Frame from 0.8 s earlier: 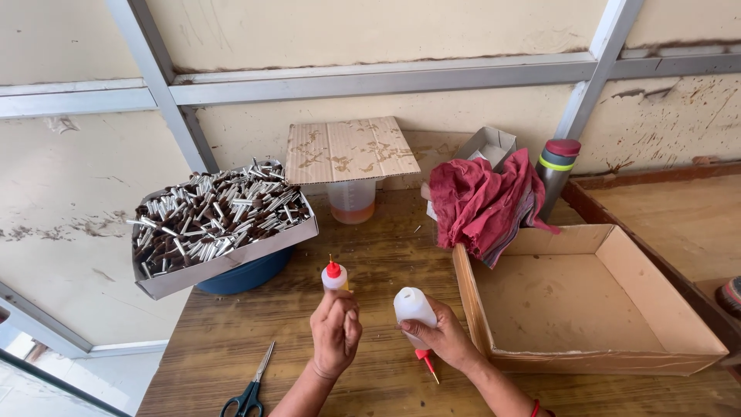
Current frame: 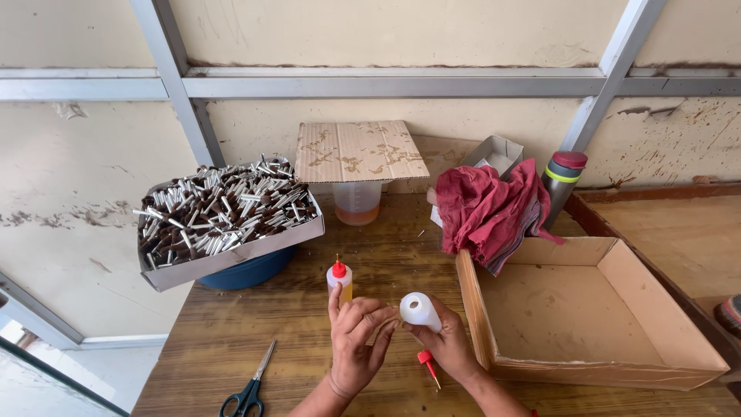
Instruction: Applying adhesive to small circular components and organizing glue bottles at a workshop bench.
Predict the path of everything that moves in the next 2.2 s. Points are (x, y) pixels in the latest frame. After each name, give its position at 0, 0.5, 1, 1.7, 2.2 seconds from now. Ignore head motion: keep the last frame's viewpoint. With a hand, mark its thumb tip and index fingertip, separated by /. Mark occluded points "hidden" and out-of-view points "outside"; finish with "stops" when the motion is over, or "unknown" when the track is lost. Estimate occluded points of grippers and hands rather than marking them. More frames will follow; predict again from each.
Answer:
uncapped translucent white squeeze bottle: (420, 315) (422, 316) (414, 337) (427, 391) outside
right hand: (407, 325)/(408, 306) (419, 324)/(416, 296) (406, 346)/(404, 316) (361, 409)/(350, 378) outside

